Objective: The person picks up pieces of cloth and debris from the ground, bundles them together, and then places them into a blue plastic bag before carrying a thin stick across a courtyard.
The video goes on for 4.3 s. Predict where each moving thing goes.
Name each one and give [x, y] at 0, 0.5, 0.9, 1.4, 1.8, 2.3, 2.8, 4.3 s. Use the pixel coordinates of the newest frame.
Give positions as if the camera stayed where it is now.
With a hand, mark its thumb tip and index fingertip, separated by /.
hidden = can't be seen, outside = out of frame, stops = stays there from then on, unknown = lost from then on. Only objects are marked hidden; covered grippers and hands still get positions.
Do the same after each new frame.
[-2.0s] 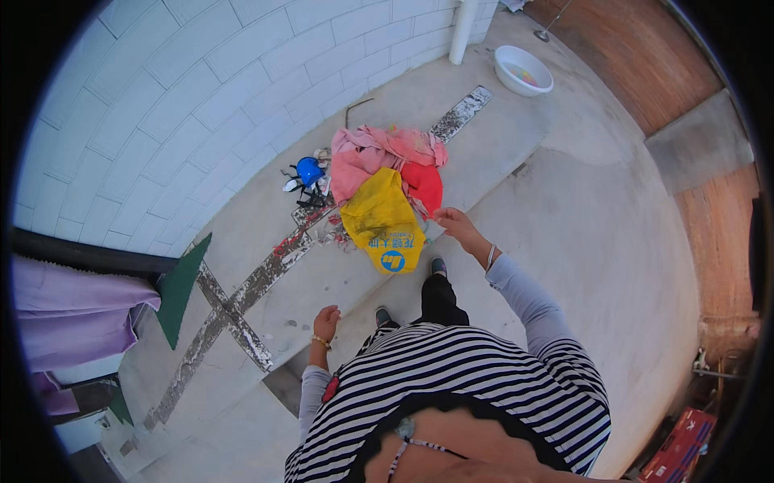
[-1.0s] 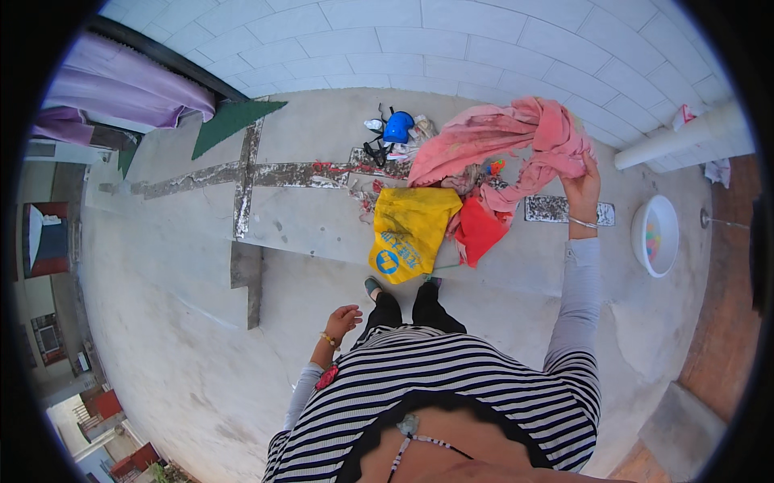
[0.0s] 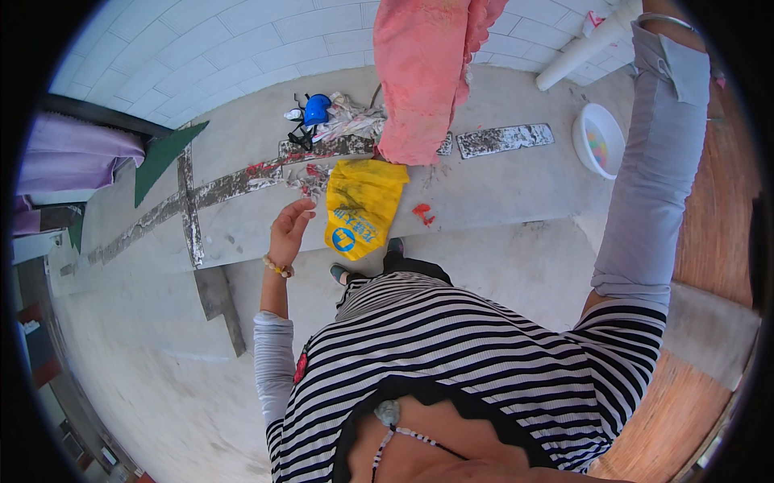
pink cloth sheet: [419, 41] [387, 69] [351, 115] [245, 109] [193, 204] [198, 249] [169, 227] [222, 203]
small red cloth scrap: [423, 214] [423, 214] [423, 214] [423, 214] [423, 214] [423, 214] [423, 214] [409, 195]
left hand: [307, 214]/[309, 202] [374, 43]/outside [310, 36]/[313, 22] [167, 41]/[167, 27] [44, 302]/[37, 271] [81, 366]/[69, 335] [96, 271]/[89, 261] [300, 295]/[297, 288]

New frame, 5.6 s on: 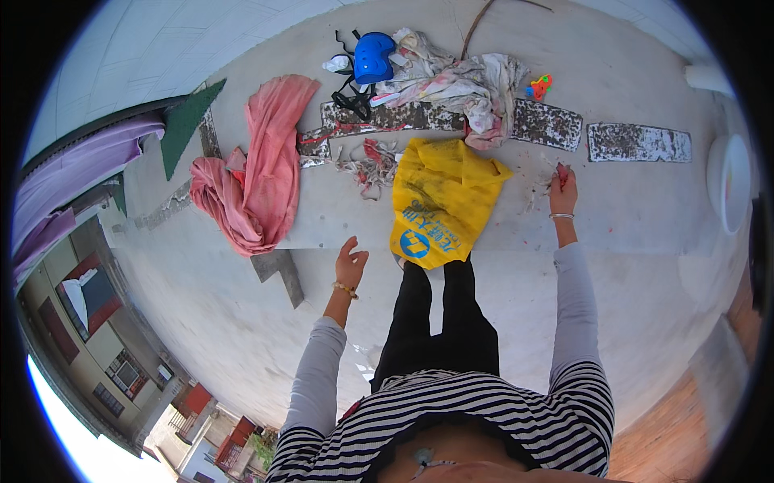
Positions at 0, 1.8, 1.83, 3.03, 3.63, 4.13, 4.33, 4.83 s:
bundle of whitish cloth strips: [369, 165] [364, 238] [368, 237] [277, 301] [267, 355] [263, 371] [266, 379] [291, 417]
small red cloth scrap: [562, 175] [370, 293] [368, 293] [363, 294] [218, 302] hidden hidden hidden
left hand: [366, 254]/[354, 238] [312, 269]/[333, 249] [315, 267]/[336, 247] [241, 333]/[246, 335] [242, 374]/[241, 369] [244, 387]/[241, 383] [248, 395]/[245, 392] [275, 435]/[276, 435]
right hand: [557, 173]/[561, 167] [379, 274]/[379, 258] [378, 273]/[378, 258] [400, 253]/[395, 241] [224, 270]/[225, 264] [232, 195]/[234, 182] [223, 210]/[214, 199] [268, 403]/[272, 399]

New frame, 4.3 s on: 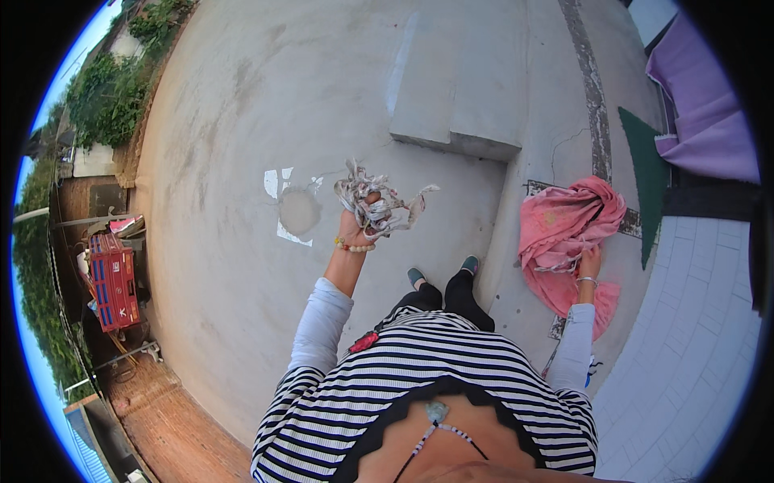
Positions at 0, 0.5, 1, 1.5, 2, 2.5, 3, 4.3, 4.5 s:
bundle of whitish cloth strips: [375, 203] [263, 185] [180, 163] [162, 133] [162, 213] [141, 197] [142, 197] [147, 249] [141, 258]
left hand: [360, 184]/[370, 186] [250, 179]/[252, 184] [179, 165]/[181, 167] [166, 145]/[167, 144] [158, 215]/[159, 212] [138, 196]/[141, 193] [140, 194]/[141, 194] [148, 245]/[146, 243] [143, 256]/[144, 256]
right hand: [580, 244]/[593, 235] [327, 193]/[330, 193] [251, 116]/[260, 119] [204, 56]/[204, 60] [195, 31]/[194, 37] [157, 138]/[160, 139] [152, 170]/[156, 171] [143, 246]/[145, 246] [135, 260]/[136, 259]

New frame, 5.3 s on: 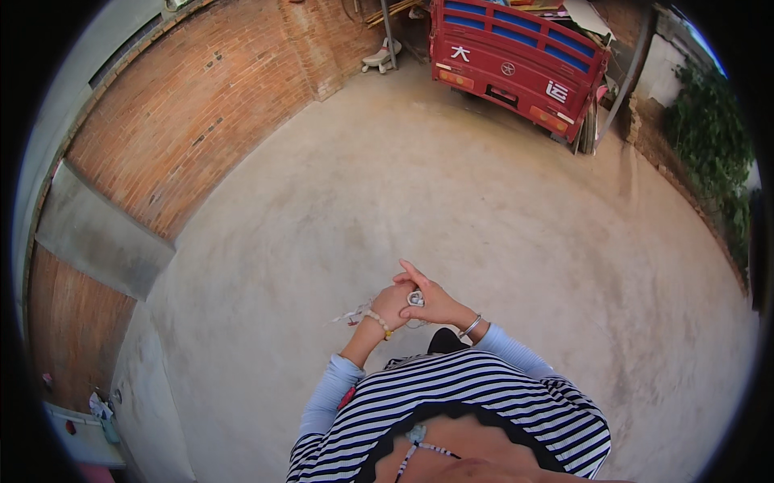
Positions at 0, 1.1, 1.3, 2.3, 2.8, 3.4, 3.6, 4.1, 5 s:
bundle of whitish cloth strips: [415, 299] [361, 91] [360, 74] [364, 33] [380, 23] [377, 16] stops
left hand: [419, 305]/[418, 292] [357, 88]/[361, 79] [357, 72]/[360, 69] [364, 32]/[366, 32] [379, 24]/[381, 23] [376, 15]/[378, 16] stops
right hand: [404, 318]/[402, 266] [355, 98]/[355, 102] [356, 78]/[357, 84] [366, 36]/[366, 38] [383, 21]/[382, 22] [393, 9]/[392, 8] outside outside outside

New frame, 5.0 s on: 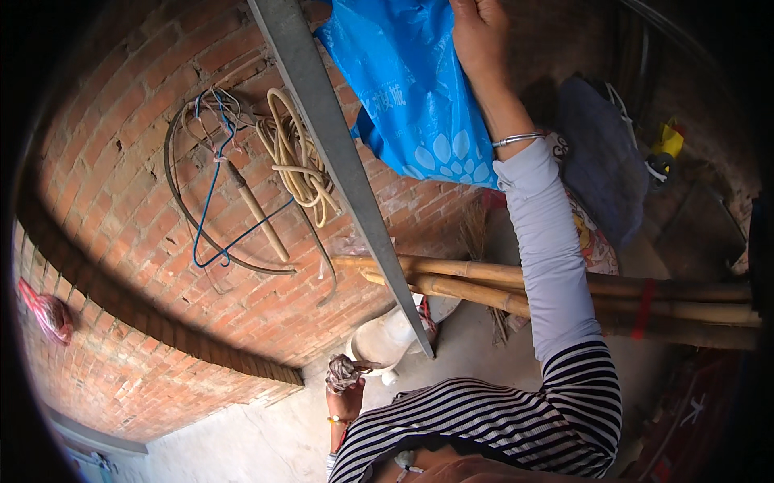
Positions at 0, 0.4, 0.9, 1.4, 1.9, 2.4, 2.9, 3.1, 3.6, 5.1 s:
bundle of whitish cloth strips: [343, 372] [345, 376] [364, 350] [402, 396] [375, 407] [365, 411] [356, 424] [354, 428] [348, 429] [355, 404]
blue plastic bag: [411, 91] [506, 91] [486, 253] [443, 355] [406, 385] [407, 379] [404, 383] [403, 384] [396, 385] [379, 399]
left hand: [338, 371]/[342, 365] [341, 374]/[346, 365] [364, 345]/[367, 333] [389, 390]/[395, 383] [367, 399]/[371, 396] [357, 404]/[358, 402] [349, 419]/[353, 414] [348, 422]/[351, 418] [342, 423]/[345, 419] [339, 409]/[336, 406]
right hand: outside [565, 27]/[557, 18] [538, 223]/[523, 216] [489, 336]/[480, 328] [438, 379]/[438, 364] [443, 349]/[435, 349] [425, 356]/[415, 339] [419, 361]/[411, 339] [411, 363]/[402, 339] [388, 396]/[367, 362]

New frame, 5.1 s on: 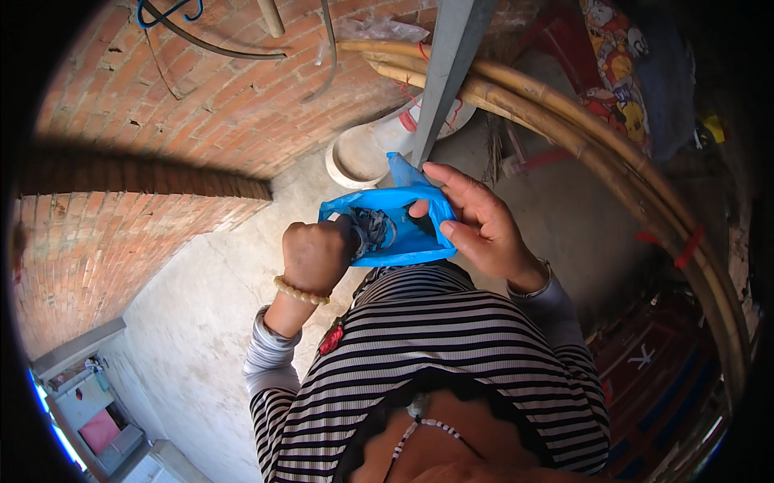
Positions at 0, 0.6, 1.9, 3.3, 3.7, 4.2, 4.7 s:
blue plastic bag: [397, 223] [396, 206] hidden hidden hidden hidden hidden
left hand: [345, 237]/[341, 232] [395, 228]/[401, 190] [348, 240]/[351, 224] [421, 227]/[432, 217] [445, 227]/[452, 219] [371, 280]/[370, 267] [271, 388]/[266, 378]
right hand: [445, 228]/[427, 170] [432, 235]/[410, 163] unknown

